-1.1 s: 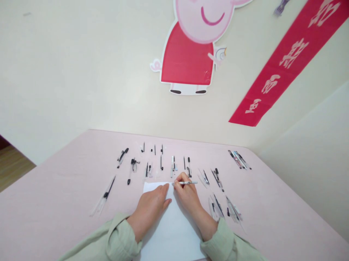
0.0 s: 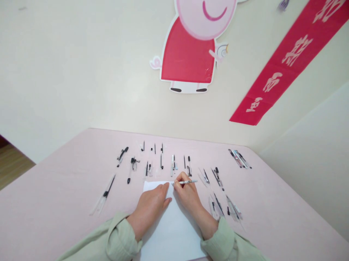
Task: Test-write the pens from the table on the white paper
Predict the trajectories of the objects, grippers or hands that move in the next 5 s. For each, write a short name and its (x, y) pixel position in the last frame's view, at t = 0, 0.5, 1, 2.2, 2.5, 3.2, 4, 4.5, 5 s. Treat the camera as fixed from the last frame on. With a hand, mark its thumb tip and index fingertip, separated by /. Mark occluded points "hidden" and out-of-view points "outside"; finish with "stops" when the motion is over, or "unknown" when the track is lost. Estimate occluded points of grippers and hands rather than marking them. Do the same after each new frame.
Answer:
white gel pen: (185, 182) (186, 182) (186, 182) (188, 185) (180, 189) (181, 193) (174, 179) (190, 156) (234, 157)
left hand: (167, 198)/(169, 186) (167, 198)/(168, 186) (167, 198)/(168, 187) (159, 181)/(160, 173) (158, 176)/(161, 173) (167, 182)/(171, 177) (162, 168)/(161, 167) (163, 170)/(163, 169) (172, 181)/(173, 180)
right hand: (178, 182)/(177, 185) (179, 182)/(179, 184) (179, 182)/(179, 184) (180, 177)/(174, 174) (174, 185)/(173, 185) (173, 184)/(168, 188) (173, 183)/(172, 179) (200, 167)/(198, 167) (237, 164)/(234, 164)

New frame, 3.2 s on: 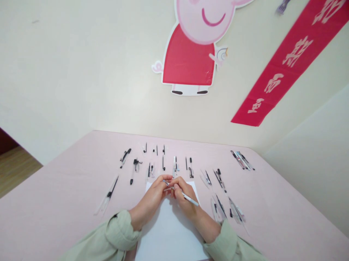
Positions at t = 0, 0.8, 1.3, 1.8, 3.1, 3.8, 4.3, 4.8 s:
white gel pen: (182, 194) (175, 180) (191, 157) (236, 158) stops
clear pen barrel with clip: (238, 211) (238, 211) (238, 211) (238, 211) (234, 204) (233, 198) (230, 188) (175, 188)
black ink refill: (237, 212) (237, 212) (237, 212) (237, 212) hidden hidden (230, 200) (177, 197)
left hand: (169, 183)/(173, 179) (163, 169)/(162, 168) (164, 171)/(165, 170) (174, 183)/(175, 181) (176, 183)/(176, 182) (175, 184)/(177, 184) (174, 182)/(176, 183) (167, 178)/(171, 178)
right hand: (174, 185)/(170, 189) (175, 184)/(174, 180) (201, 168)/(200, 169) (239, 166)/(236, 165) (233, 207)/(236, 206) (235, 202)/(235, 203) (227, 192)/(227, 194) (180, 193)/(180, 186)

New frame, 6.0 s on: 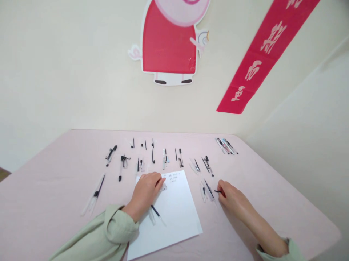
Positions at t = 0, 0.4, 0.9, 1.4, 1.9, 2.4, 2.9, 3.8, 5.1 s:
black ink refill: (156, 212) (156, 212) (156, 212) (156, 212) (156, 212) (152, 200) (166, 185) (167, 189) (167, 189)
small black pen plunger: (217, 191) (218, 182) (168, 184) (166, 185) (166, 185) (166, 185) (168, 183) (171, 180) hidden
left hand: (164, 179)/(160, 186) (160, 173)/(159, 183) (159, 172)/(160, 182) (159, 173)/(160, 181) (159, 172)/(160, 181) (155, 168)/(158, 176) (156, 170)/(159, 176) (158, 183)/(160, 180) (165, 182)/(165, 179)
right hand: (224, 194)/(220, 194) (221, 186)/(220, 185) (180, 181)/(177, 178) (226, 206)/(224, 206) (180, 182)/(177, 183) (151, 224)/(153, 215) (168, 187)/(166, 185) (173, 178)/(170, 177) (169, 179)/(167, 179)

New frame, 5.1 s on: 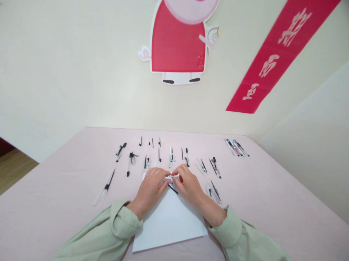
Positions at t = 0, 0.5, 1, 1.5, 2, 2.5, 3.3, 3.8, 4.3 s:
small black pen plunger: hidden (174, 177) (175, 175) (171, 174) (170, 175) (170, 175) (170, 176) (170, 176) (177, 167)
left hand: (170, 180)/(171, 177) (167, 176)/(167, 177) (168, 176)/(167, 177) (167, 175)/(167, 176) (168, 176)/(168, 177) (169, 177)/(169, 178) (169, 177)/(169, 178) (169, 178)/(172, 177) (162, 176)/(171, 173)
right hand: (174, 178)/(172, 177) (178, 180)/(177, 178) (178, 177)/(177, 177) (175, 177)/(174, 178) (175, 178)/(172, 176) (174, 177)/(172, 177) (174, 178)/(171, 178) (173, 179)/(172, 179) (178, 171)/(179, 170)

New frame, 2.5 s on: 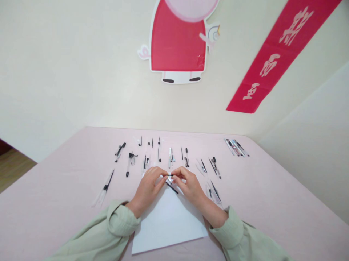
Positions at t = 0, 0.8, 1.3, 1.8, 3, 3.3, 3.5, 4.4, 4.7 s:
clear pen barrel with clip: (171, 182) (171, 182) (170, 181) (169, 180) (159, 164) (161, 166) (161, 166) (166, 170) (165, 169)
small black pen plunger: (170, 175) (170, 176) (170, 177) (177, 168) (168, 175) (168, 175) (168, 174) (172, 174) hidden
left hand: (168, 177)/(168, 178) (168, 178)/(168, 179) (169, 178)/(171, 178) (161, 176)/(170, 173) (162, 165)/(162, 167) (163, 166)/(163, 168) (165, 166)/(163, 168) (170, 170)/(167, 171) (167, 171)/(166, 171)
right hand: (174, 177)/(172, 177) (173, 179)/(171, 178) (173, 179)/(172, 179) (178, 171)/(178, 170) (172, 179)/(171, 179) (172, 179)/(171, 180) (172, 179)/(172, 179) (173, 175)/(175, 179) (174, 175)/(174, 171)

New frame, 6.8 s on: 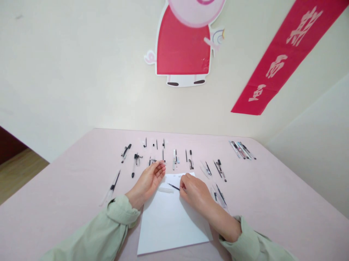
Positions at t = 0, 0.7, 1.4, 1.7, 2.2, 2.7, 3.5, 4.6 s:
clear pen barrel with clip: (159, 164) (159, 164) (161, 165) (162, 165) (167, 169) (166, 168) (160, 166) (158, 163)
black ink refill: (175, 187) (178, 178) (186, 173) (183, 173) (182, 174) (179, 171) (174, 170) (171, 167)
left hand: (159, 163)/(161, 162) (160, 164)/(163, 163) (162, 165)/(165, 163) (164, 165)/(167, 164) (171, 169)/(172, 170) (170, 169)/(171, 169) (168, 168)/(168, 169) (165, 166)/(165, 165)
right hand: (185, 187)/(182, 189) (184, 182)/(181, 181) (183, 173)/(181, 177) (182, 175)/(180, 177) (180, 180)/(177, 168) (185, 174)/(184, 177) (187, 169)/(184, 172) (186, 172)/(184, 173)

